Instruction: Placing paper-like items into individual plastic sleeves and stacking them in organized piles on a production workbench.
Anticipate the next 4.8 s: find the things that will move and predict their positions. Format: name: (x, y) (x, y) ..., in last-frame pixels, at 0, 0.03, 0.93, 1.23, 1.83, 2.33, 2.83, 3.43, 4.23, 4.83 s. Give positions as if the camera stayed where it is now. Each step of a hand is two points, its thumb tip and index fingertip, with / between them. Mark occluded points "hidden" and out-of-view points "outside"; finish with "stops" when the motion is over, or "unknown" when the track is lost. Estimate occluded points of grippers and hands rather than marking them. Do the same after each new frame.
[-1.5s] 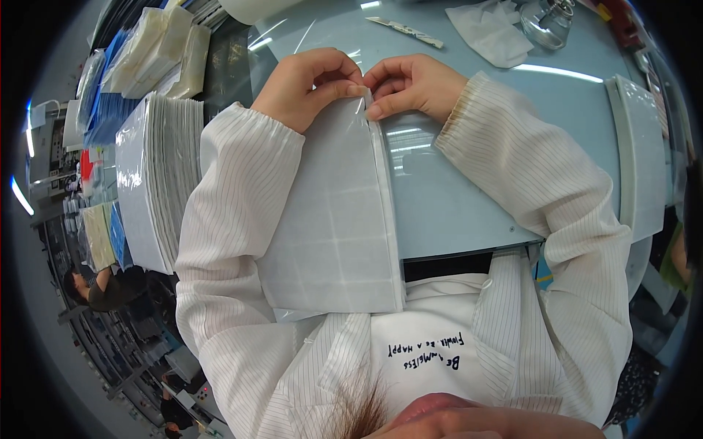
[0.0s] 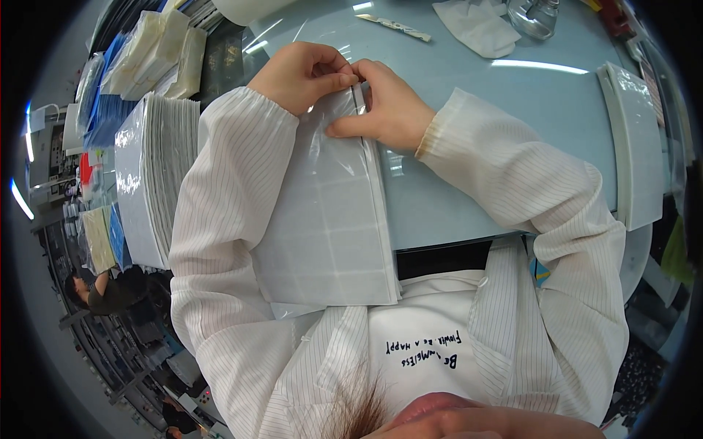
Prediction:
bundle of gridded white sheets in clear plastic: (327, 203) (327, 202) (322, 205) (323, 202) (312, 206) (326, 211) (328, 210) (319, 212) (334, 212) (335, 208)
left hand: (350, 80)/(345, 80) (351, 79)/(346, 79) (348, 70)/(346, 69) (349, 65)/(346, 64) (252, 225)/(238, 193) (302, 294)/(259, 259) (333, 296)/(285, 254) (362, 332)/(343, 281) (333, 103)/(336, 88) (340, 113)/(330, 93)
right hand: (331, 132)/(343, 82) (329, 131)/(343, 80) (338, 111)/(335, 81) (329, 97)/(334, 75) (340, 76)/(348, 74) (358, 82)/(371, 77) (376, 77)/(370, 75) (341, 77)/(355, 73) (352, 92)/(347, 90) (341, 98)/(340, 92)

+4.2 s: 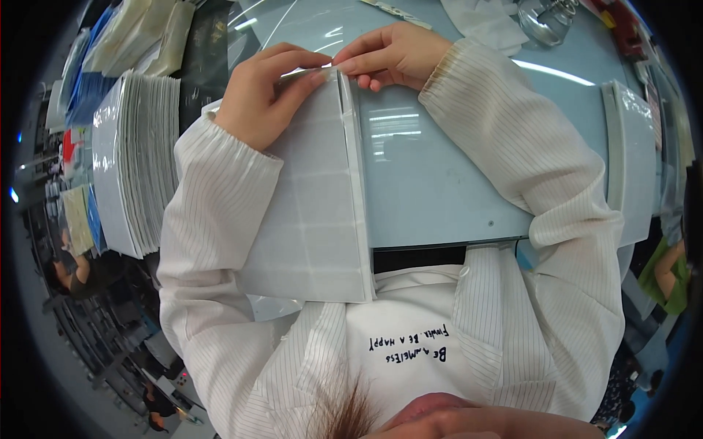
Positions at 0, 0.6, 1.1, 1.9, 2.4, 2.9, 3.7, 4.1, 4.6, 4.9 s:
bundle of gridded white sheets in clear plastic: (311, 192) (313, 188) (313, 186) (306, 186) (307, 185) (305, 183) (280, 192) (282, 189) (296, 178) (301, 174)
left hand: (318, 77)/(323, 61) (325, 88)/(316, 67) (329, 83)/(315, 66) (325, 72)/(303, 66) (318, 51)/(315, 57) (322, 48)/(321, 54) (217, 154)/(212, 124) (256, 250)/(232, 202) (240, 252)/(249, 237) (256, 247)/(267, 225)
right hand: (340, 66)/(334, 64) (328, 72)/(327, 67) (324, 68)/(323, 64) (346, 76)/(346, 54) (337, 66)/(346, 64) (334, 61)/(343, 60) (326, 175)/(302, 139) (339, 191)/(285, 100) (336, 163)/(294, 87) (338, 120)/(305, 55)

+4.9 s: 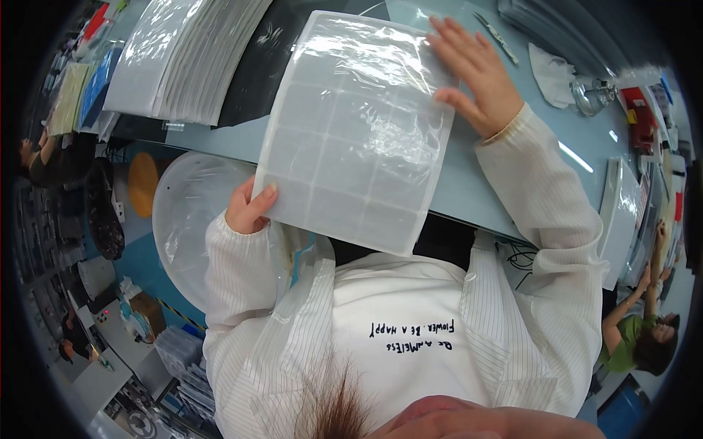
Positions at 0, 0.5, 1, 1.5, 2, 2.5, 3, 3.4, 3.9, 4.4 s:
bundle of gridded white sheets in clear plastic: (358, 132) (355, 132) (352, 140) (346, 141) (363, 132) stops
small knife with white wrapped handle: (498, 38) (498, 38) (498, 38) (488, 33) outside outside outside outside outside (488, 17)
left hand: (269, 187)/(282, 173) (267, 178)/(276, 171) (262, 193)/(275, 183) (246, 192)/(268, 189) (299, 53)/(305, 50) (392, 2)/outside (402, 14)/outside (412, 13)/outside outside outside
right hand: (429, 98)/(429, 35) (446, 125)/(435, 74) (486, 56)/(487, 35) (496, 51)/(500, 46) outside outside outside outside (479, 13)/(476, 1) outside

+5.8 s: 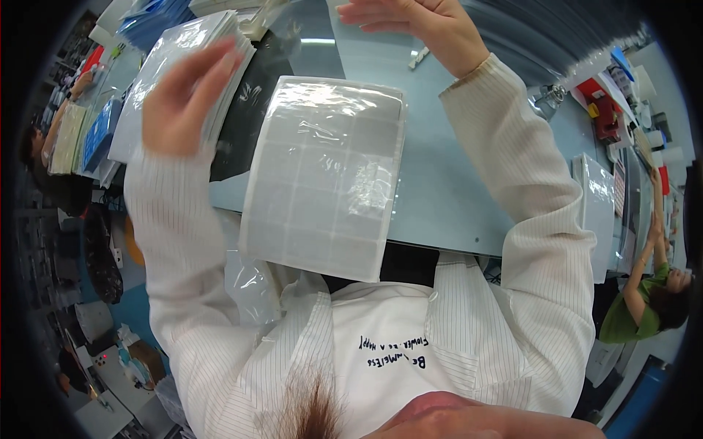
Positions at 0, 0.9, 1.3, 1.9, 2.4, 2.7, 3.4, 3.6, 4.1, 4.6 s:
bundle of gridded white sheets in clear plastic: (325, 176) (318, 179) (320, 180) (320, 181) (321, 181) (319, 181) (319, 176) (314, 175) (317, 171) (391, 169)
clear plastic film sheet: (319, 38) (335, 180) (336, 167) (326, 171) (321, 173) (320, 174) (332, 164) hidden hidden hidden
left hand: (225, 70)/(230, 46) (260, 251)/(286, 241) (263, 252)/(287, 241) (260, 251)/(286, 239) (260, 252)/(285, 239) (244, 248)/(278, 226) (203, 233)/(246, 218) (211, 217)/(244, 216) (228, 185)/(251, 182) (282, 217)/(280, 188)
right hand: outside/(353, 0) (364, 71)/(334, 54) (343, 196)/(323, 145) unknown

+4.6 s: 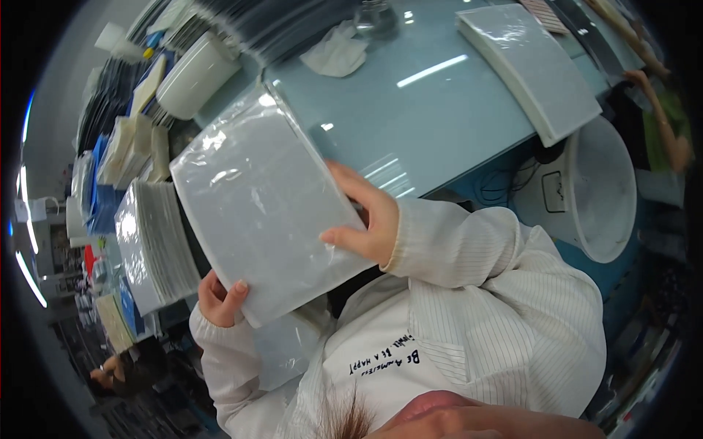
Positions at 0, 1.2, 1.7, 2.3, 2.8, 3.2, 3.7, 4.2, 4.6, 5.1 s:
bundle of gridded white sheets in clear plastic: (272, 203) (514, 59) (150, 243) (125, 260) (127, 269) (130, 264) stops
left hand: (241, 283)/(240, 262) (508, 106)/(479, 95) (147, 276)/(151, 252) (120, 294)/(122, 285) (121, 292)/(126, 282) (103, 314)/(107, 301) (149, 323)/(140, 317) (150, 324)/(141, 321) (159, 309)/(138, 316) (180, 239)/(175, 238)
right hand: (325, 236)/(318, 163) (587, 92)/(570, 44) (213, 227)/(182, 148) (141, 297)/(135, 236) (145, 311)/(136, 242) (144, 284)/(140, 239) (128, 207)/(141, 193) (135, 234)/(139, 183) (209, 201)/(196, 170) (304, 106)/(288, 90)

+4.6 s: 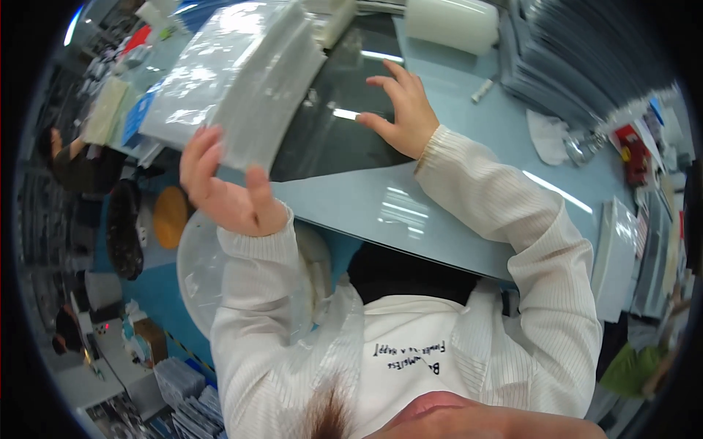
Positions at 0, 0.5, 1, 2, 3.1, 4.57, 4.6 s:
left hand: (236, 165)/(188, 142) (346, 122)/(347, 117) (223, 134)/(204, 124) (206, 138)/(202, 123) (218, 136)/(200, 122) (427, 108)/(427, 104) (428, 107)/(428, 103)
right hand: (363, 111)/(377, 74) (490, 134)/(492, 111) (490, 119)/(491, 96) (489, 117)/(484, 98) (483, 115)/(482, 98) (454, 50)/(451, 1) (455, 46)/outside

